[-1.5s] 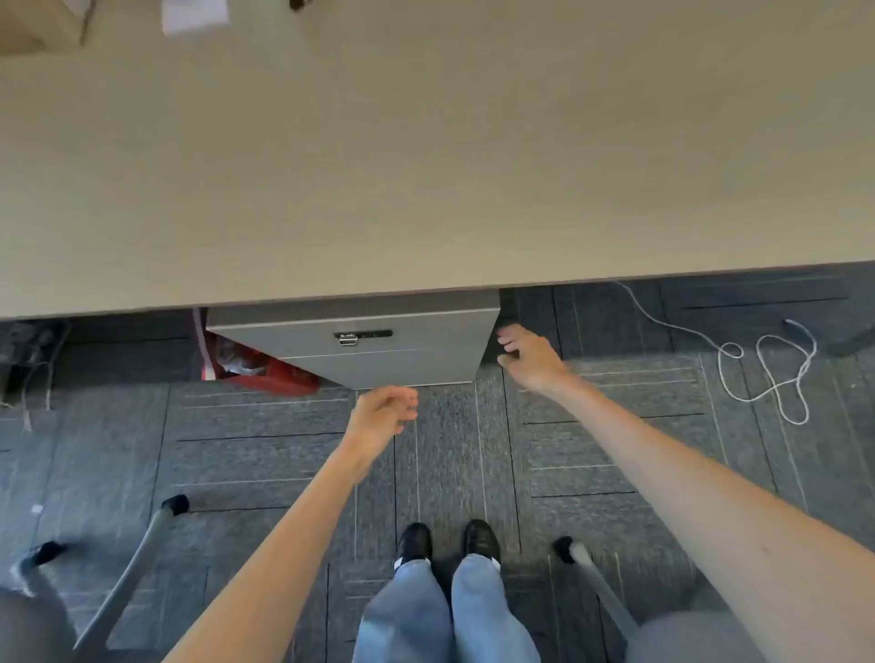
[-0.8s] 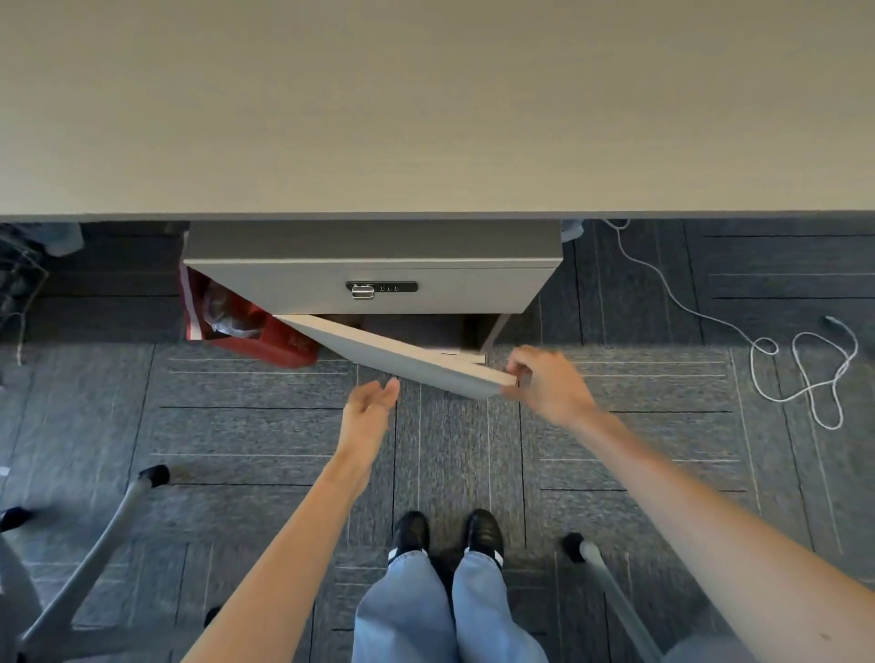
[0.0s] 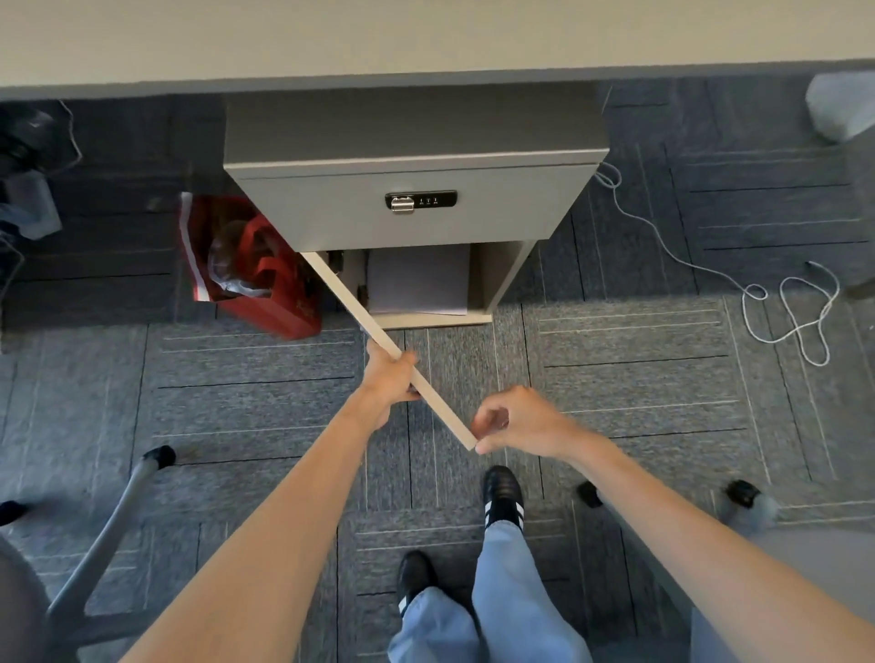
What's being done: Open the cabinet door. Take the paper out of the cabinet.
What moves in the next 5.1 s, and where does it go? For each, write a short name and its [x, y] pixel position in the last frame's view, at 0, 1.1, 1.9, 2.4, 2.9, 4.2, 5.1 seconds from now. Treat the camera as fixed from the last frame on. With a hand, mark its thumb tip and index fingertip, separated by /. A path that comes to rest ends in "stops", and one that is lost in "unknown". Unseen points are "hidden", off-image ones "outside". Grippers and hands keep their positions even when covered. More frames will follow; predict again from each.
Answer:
grey cabinet door: [391, 351] [294, 387] [329, 338] stops
stack of white paper: [418, 278] [418, 278] [420, 269] [421, 267] [414, 266] [426, 284] [429, 295]
left hand: [411, 354]/[395, 341] [355, 370]/[364, 326] [401, 298]/[394, 287] [404, 292]/[380, 286] [399, 291]/[375, 281] [386, 294]/[394, 299] [420, 307]/[397, 308]
right hand: [475, 455]/[473, 440] [441, 389]/[425, 396] [459, 300]/[465, 292] [463, 290]/[468, 278] [451, 282]/[451, 283] [458, 303]/[459, 298] [463, 305]/[462, 302]

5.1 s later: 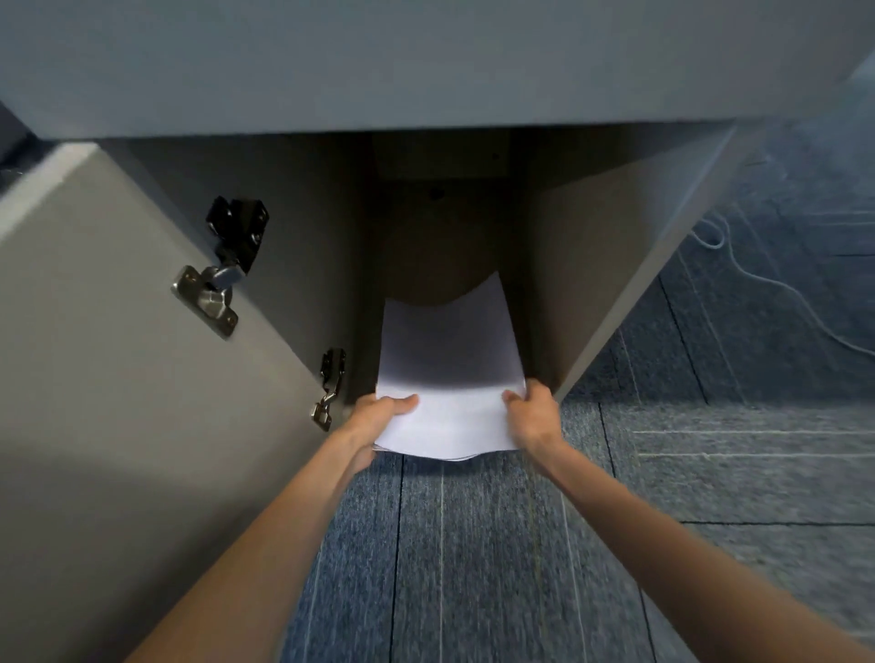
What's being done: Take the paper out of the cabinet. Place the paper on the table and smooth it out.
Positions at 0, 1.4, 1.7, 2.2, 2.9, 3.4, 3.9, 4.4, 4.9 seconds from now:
stack of white paper: [448, 373] hidden hidden hidden hidden hidden hidden hidden outside

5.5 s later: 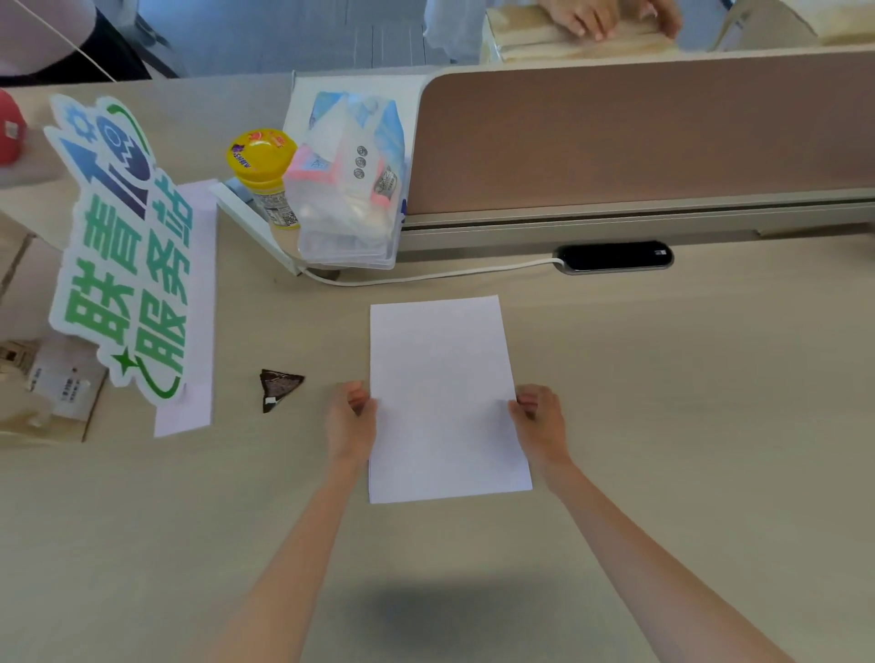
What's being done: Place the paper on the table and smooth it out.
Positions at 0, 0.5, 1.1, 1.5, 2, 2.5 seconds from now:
left hand: [370, 404]/[364, 390] [363, 460]/[370, 432] [383, 412]/[383, 381] [430, 364]/[423, 326] [425, 362]/[418, 327] [426, 350]/[427, 336]
right hand: [514, 409]/[518, 400] [512, 466]/[520, 426] [506, 422]/[508, 386] [462, 359]/[463, 323] [459, 360]/[460, 325] [475, 352]/[469, 327]

